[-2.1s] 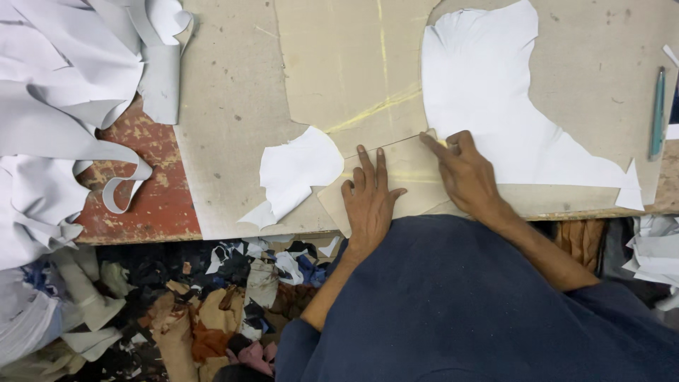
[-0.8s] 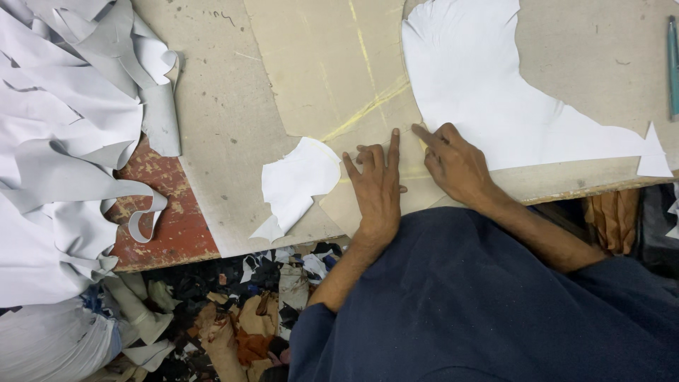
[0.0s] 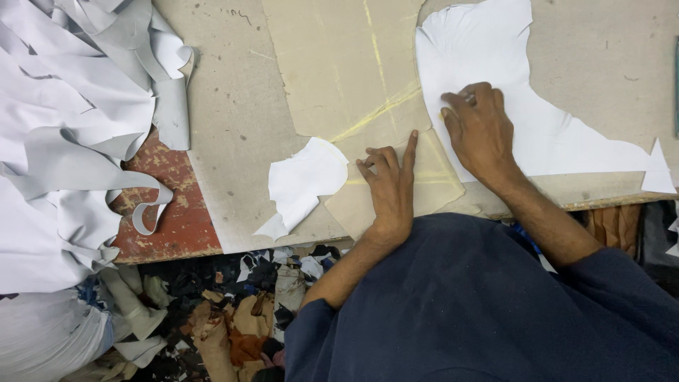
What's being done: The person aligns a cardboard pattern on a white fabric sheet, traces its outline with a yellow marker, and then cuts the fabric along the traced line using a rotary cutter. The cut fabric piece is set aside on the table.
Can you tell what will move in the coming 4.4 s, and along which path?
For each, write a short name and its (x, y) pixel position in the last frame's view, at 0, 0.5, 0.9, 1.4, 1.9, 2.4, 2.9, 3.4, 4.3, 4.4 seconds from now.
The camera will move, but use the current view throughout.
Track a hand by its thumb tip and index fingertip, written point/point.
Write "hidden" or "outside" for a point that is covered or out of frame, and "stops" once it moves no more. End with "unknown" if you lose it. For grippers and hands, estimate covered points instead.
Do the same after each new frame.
yellow marking chalk: (448, 122) (453, 122) (453, 122) (453, 122) (447, 121) (441, 128) (438, 131) (427, 82) (430, 74) (430, 74)
cardboard pattern with pink printed back: (419, 183) (420, 182) (419, 184) (420, 184) (419, 184) (422, 183) (423, 183) (425, 182) (401, 187) (392, 190)
left hand: (386, 173)/(411, 130) (385, 173)/(410, 130) (384, 171)/(411, 130) (386, 172)/(411, 129) (386, 174)/(414, 130) (386, 171)/(422, 128) (387, 169)/(424, 127) stops
right hand: (448, 113)/(447, 95) (415, 81)/(428, 80) (420, 82)/(429, 81) (421, 85)/(429, 81) (448, 136)/(460, 118) (444, 136)/(454, 127) (437, 143)/(443, 117) (427, 96)/(433, 68) (444, 66)/(432, 67) (443, 67)/(432, 66)

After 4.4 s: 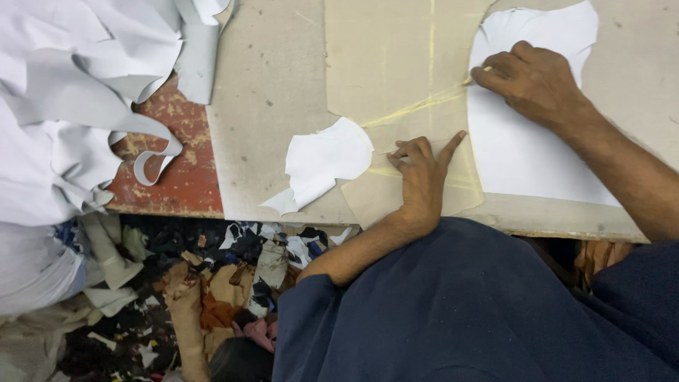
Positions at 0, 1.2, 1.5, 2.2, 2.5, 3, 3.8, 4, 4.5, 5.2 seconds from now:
yellow marking chalk: (473, 79) (434, 131) (451, 151) (445, 152) (377, 134) (345, 131) (426, 103) (481, 76) (472, 79) (331, 147)
cardboard pattern with pink printed back: (408, 189) (395, 190) (399, 191) (394, 192) (396, 190) (396, 190) (401, 184) (406, 183) (400, 185) (397, 189)
left hand: (416, 165)/(460, 129) (428, 177)/(437, 137) (427, 180)/(432, 139) (427, 177)/(428, 137) (428, 174)/(422, 146) (432, 181)/(421, 152) (422, 172)/(427, 137) (421, 174)/(426, 138) (425, 174)/(427, 135) (431, 177)/(421, 155)
right hand: (491, 74)/(479, 71) (455, 126)/(451, 121) (470, 146)/(470, 136) (466, 142)/(465, 128) (408, 124)/(404, 118) (381, 120)/(370, 111) (449, 98)/(449, 88) (501, 68)/(497, 66) (515, 64)/(495, 64) (376, 118)/(361, 113)

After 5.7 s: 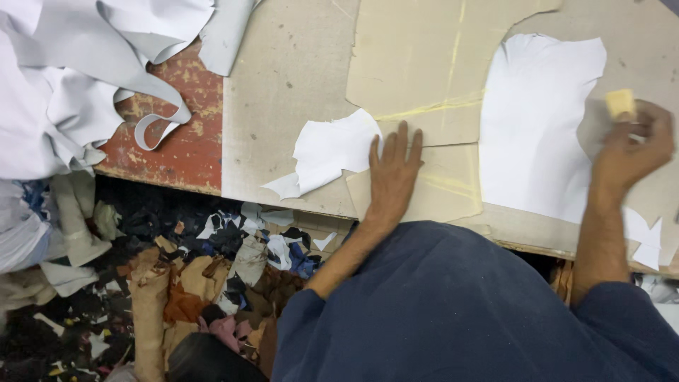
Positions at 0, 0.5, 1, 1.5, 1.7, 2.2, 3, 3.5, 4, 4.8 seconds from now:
yellow marking chalk: (621, 104) hidden hidden hidden hidden outside stops
large tan cardboard pattern: (420, 64) (409, 29) (388, 60) (388, 60) (388, 60) (388, 60) (392, 48) (412, 41) (555, 144) outside
cardboard pattern with pink printed back: (426, 186) (422, 184) (422, 183) (447, 266) (447, 277) (531, 301) outside hidden hidden hidden
left hand: (420, 162)/(419, 131) (371, 101)/(371, 91) (385, 173)/(360, 149) (408, 281)/(412, 277) (432, 305)/(440, 306) (541, 307)/(564, 316) (377, 72)/(368, 84) (446, 35)/(450, 25) (614, 255)/(618, 229) (464, 269)/(464, 251)
right hand: (621, 120)/(624, 106) (637, 138)/(643, 137) (458, 214)/(481, 196) (461, 260)/(463, 233) (457, 269)/(455, 242) (475, 284)/(478, 264) outside outside (641, 112)/(632, 87) outside

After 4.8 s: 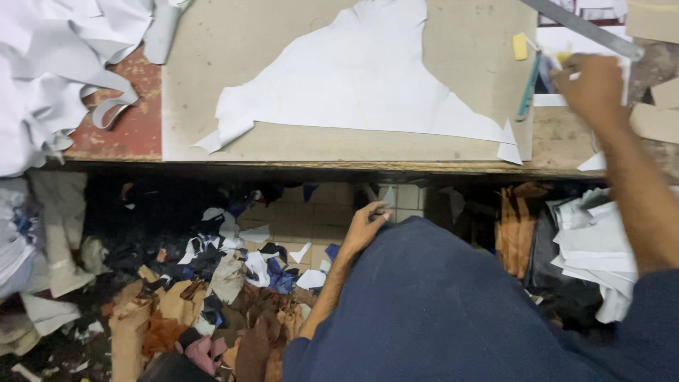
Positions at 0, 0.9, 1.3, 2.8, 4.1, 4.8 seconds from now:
teal cutter knife: (528, 88) (361, 67) (356, 58) (419, 119) (301, 73) (371, 42)
white fabric sheet: (371, 80) (408, 74) (416, 78) (410, 96) (399, 90) (412, 102)
left hand: (387, 215)/(388, 201) (372, 28)/outside (389, 34)/(382, 20) (356, 33)/(346, 8) (273, 102)/(270, 103) (274, 100)/(271, 99)
right hand: (541, 69)/(556, 65) (372, 83)/(378, 65) (367, 77)/(373, 59) (437, 143)/(434, 127) (306, 94)/(298, 88) (411, 45)/(400, 44)

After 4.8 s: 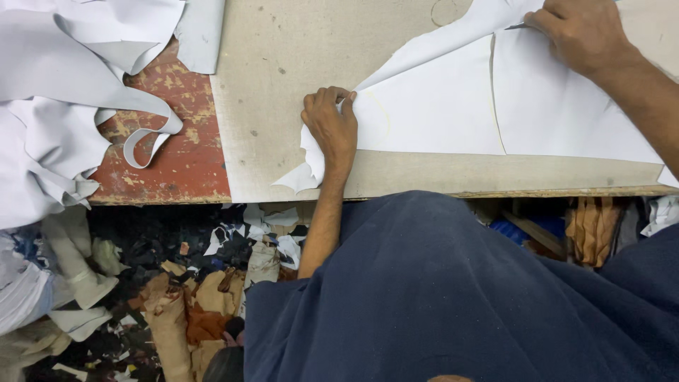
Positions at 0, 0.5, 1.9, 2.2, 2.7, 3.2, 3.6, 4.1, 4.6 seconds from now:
teal cutter knife: (520, 27) (395, 102) (393, 93) (396, 98) (401, 119) (396, 152) (358, 203) (439, 226) (537, 143)
white fabric sheet: (536, 95) (525, 92) (526, 132) (532, 127) (531, 131) (528, 131) (519, 133) (538, 124) (552, 74)
white trapezoid fabric panel: (435, 106) (435, 106) (435, 106) (435, 106) (435, 106) (435, 106) (435, 106) (435, 106) (458, 111)
left hand: (351, 97)/(347, 97) (356, 89)/(350, 92) (374, 83)/(363, 81) (372, 85)/(365, 82) (373, 85)/(367, 82) (374, 90)/(368, 87) (370, 95)/(365, 87) outside (404, 91)/(390, 82)
right hand: (549, 20)/(534, 18) (391, 111)/(389, 93) (393, 101)/(395, 90) (399, 108)/(397, 93) (401, 131)/(402, 115) (390, 154)/(398, 141) (355, 186)/(361, 180) (439, 215)/(449, 205) (532, 152)/(543, 140)

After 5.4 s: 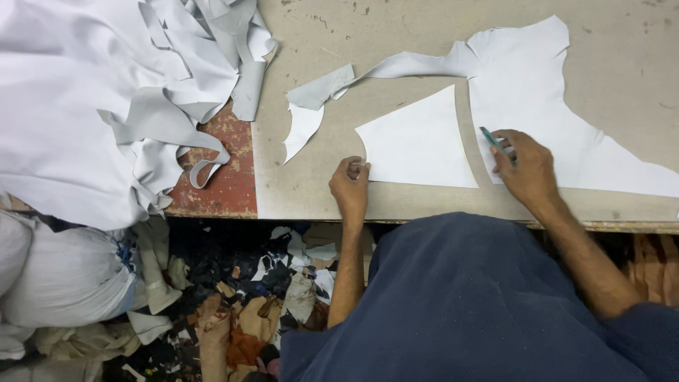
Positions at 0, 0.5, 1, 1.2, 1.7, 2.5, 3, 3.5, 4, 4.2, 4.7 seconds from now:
teal cutter knife: (496, 144) (383, 156) (375, 143) (383, 187) (527, 166) (647, 96) (656, 106) (665, 117) stops
white fabric sheet: (520, 101) (520, 101) (520, 101) (520, 101) (520, 101) (520, 101) (515, 110) (515, 130) (522, 126) (550, 132) (564, 7)
white trapezoid fabric panel: (419, 143) (431, 138) (435, 146) (430, 149) (431, 150) (451, 147) (627, 111) hidden hidden hidden hidden
left hand: (369, 167)/(359, 160) (355, 135)/(345, 128) (368, 136)/(359, 129) (368, 139)/(362, 131) (392, 143)/(383, 135) (455, 138)/(449, 117) (500, 70)/(494, 33) (401, 90)/(396, 78) (467, 67)/(467, 57) (563, 133)/(580, 107) (550, 12)/outside
right hand: (494, 151)/(496, 135) (380, 160)/(380, 145) (378, 153)/(379, 138) (380, 183)/(383, 168) (523, 180)/(535, 165) (623, 120)/(655, 89) outside (608, 185)/(666, 162) (606, 165)/(606, 170) (573, 135)/(557, 138) (577, 47)/(608, 15)

